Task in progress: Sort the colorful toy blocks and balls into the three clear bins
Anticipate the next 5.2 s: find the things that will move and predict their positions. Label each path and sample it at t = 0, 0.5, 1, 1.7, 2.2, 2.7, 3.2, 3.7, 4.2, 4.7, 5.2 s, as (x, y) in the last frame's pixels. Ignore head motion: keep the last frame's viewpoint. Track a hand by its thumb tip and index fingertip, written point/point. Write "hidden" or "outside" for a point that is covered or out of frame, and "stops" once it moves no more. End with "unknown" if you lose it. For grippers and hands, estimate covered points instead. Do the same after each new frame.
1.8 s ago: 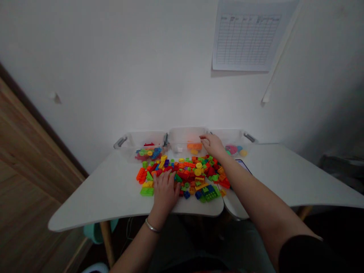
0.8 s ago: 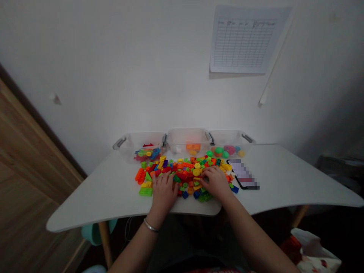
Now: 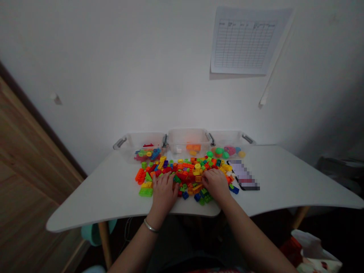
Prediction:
small yellow block: hidden (194, 176) (193, 173) (196, 143) (184, 152) stops
long red block: hidden hidden hidden hidden hidden (186, 181) (187, 180) (186, 180) (197, 148) (194, 146) (191, 152)
left hand: (176, 183)/(175, 174) (179, 185)/(181, 174) (179, 184)/(182, 178) (178, 185)/(180, 178) stops
right hand: (205, 177)/(204, 180) (196, 178)/(196, 181) (198, 174)/(198, 174) (199, 141)/(194, 141) (198, 140)/(195, 141) (191, 171)/(187, 168) (188, 184)/(187, 177) (190, 183)/(187, 179) (204, 151)/(201, 151) (199, 142)/(194, 142) (194, 140)/(195, 145)

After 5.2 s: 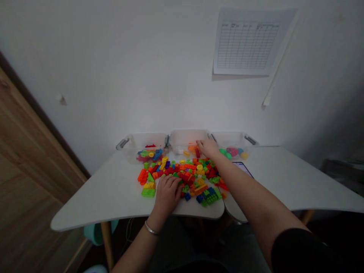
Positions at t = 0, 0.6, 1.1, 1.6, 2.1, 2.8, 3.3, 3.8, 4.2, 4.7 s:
long yellow block: (201, 189) (201, 189) hidden hidden hidden hidden hidden (190, 186) (197, 166) (203, 138)
right hand: (197, 141)/(198, 146) (204, 161)/(200, 160) (197, 187)/(196, 181) (201, 178)/(200, 179) (201, 190)/(199, 182) (200, 183)/(197, 179) (189, 187)/(185, 184) (190, 187)/(186, 185) (200, 169)/(199, 164) (206, 138)/(206, 135)

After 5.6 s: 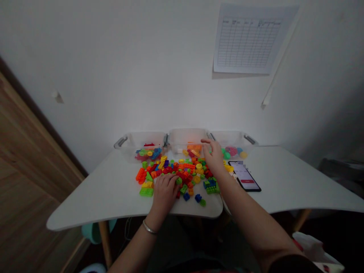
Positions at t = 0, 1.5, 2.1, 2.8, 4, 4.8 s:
small green block: hidden (188, 181) (206, 138) (203, 153) stops
right hand: (204, 145)/(200, 143) (189, 182)/(188, 178) (206, 138)/(205, 136) (205, 141)/(205, 144) (207, 185)/(206, 180) (204, 177)/(203, 176)

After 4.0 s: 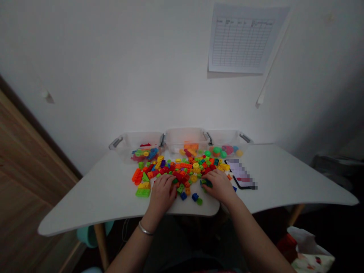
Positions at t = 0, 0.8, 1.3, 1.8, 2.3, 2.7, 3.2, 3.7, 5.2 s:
small lime green block: (205, 177) (205, 177) (205, 141) (199, 152) stops
light blue block: hidden hidden (200, 180) (200, 180) (200, 180) (200, 180) (200, 180) (199, 177) (193, 178)
right hand: (204, 185)/(203, 179) (201, 176)/(200, 175) (207, 142)/(205, 140) (202, 144)/(198, 142) (201, 152)/(199, 145) (203, 181)/(200, 177) (204, 184)/(202, 179) (203, 184)/(201, 180) (190, 182)/(189, 174)

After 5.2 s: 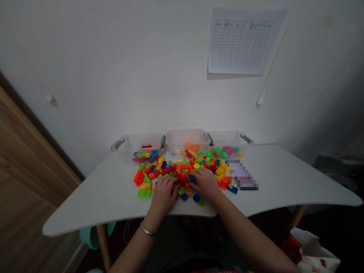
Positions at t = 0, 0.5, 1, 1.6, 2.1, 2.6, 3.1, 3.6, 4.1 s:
light blue block: (193, 179) (193, 180) (203, 152) (198, 141) (200, 153) stops
left hand: (175, 186)/(178, 180) (175, 186)/(178, 180) (175, 186)/(178, 180) (175, 186)/(178, 181) (175, 186)/(177, 181) (175, 186)/(177, 180) (177, 186)/(179, 177) (163, 185)/(158, 176) (168, 184)/(163, 173)
right hand: (191, 183)/(189, 175) (191, 182)/(192, 174) (202, 155)/(206, 156) (204, 141)/(201, 140) (201, 145)/(199, 141) (200, 180)/(197, 173) (191, 194)/(189, 182) (192, 186)/(191, 180) (189, 193)/(189, 183)

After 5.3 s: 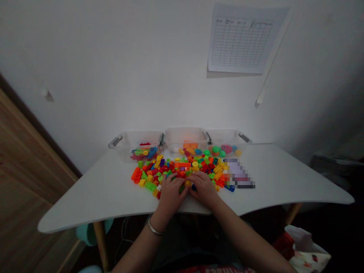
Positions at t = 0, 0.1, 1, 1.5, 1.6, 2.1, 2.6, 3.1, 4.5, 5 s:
round yellow toy piece: (188, 183) (188, 183) (197, 173) (227, 140) (226, 138) (225, 145) (223, 153) (223, 153) (223, 153) hidden
round light blue toy piece: (168, 178) (168, 178) (168, 178) (168, 178) (168, 178) (168, 178) (168, 178) (168, 178) (189, 181) (228, 140)
left hand: (187, 186)/(187, 182) (188, 186)/(187, 182) (170, 182)/(168, 172) (169, 183)/(168, 173) (169, 183)/(168, 174) stops
right hand: (189, 186)/(185, 179) (189, 186)/(186, 181) (198, 176)/(197, 170) (227, 141)/(229, 139) (225, 140)/(228, 138) (222, 144)/(221, 143) (205, 163)/(203, 157) (186, 187)/(180, 180) (188, 184)/(186, 176) (226, 142)/(229, 139)

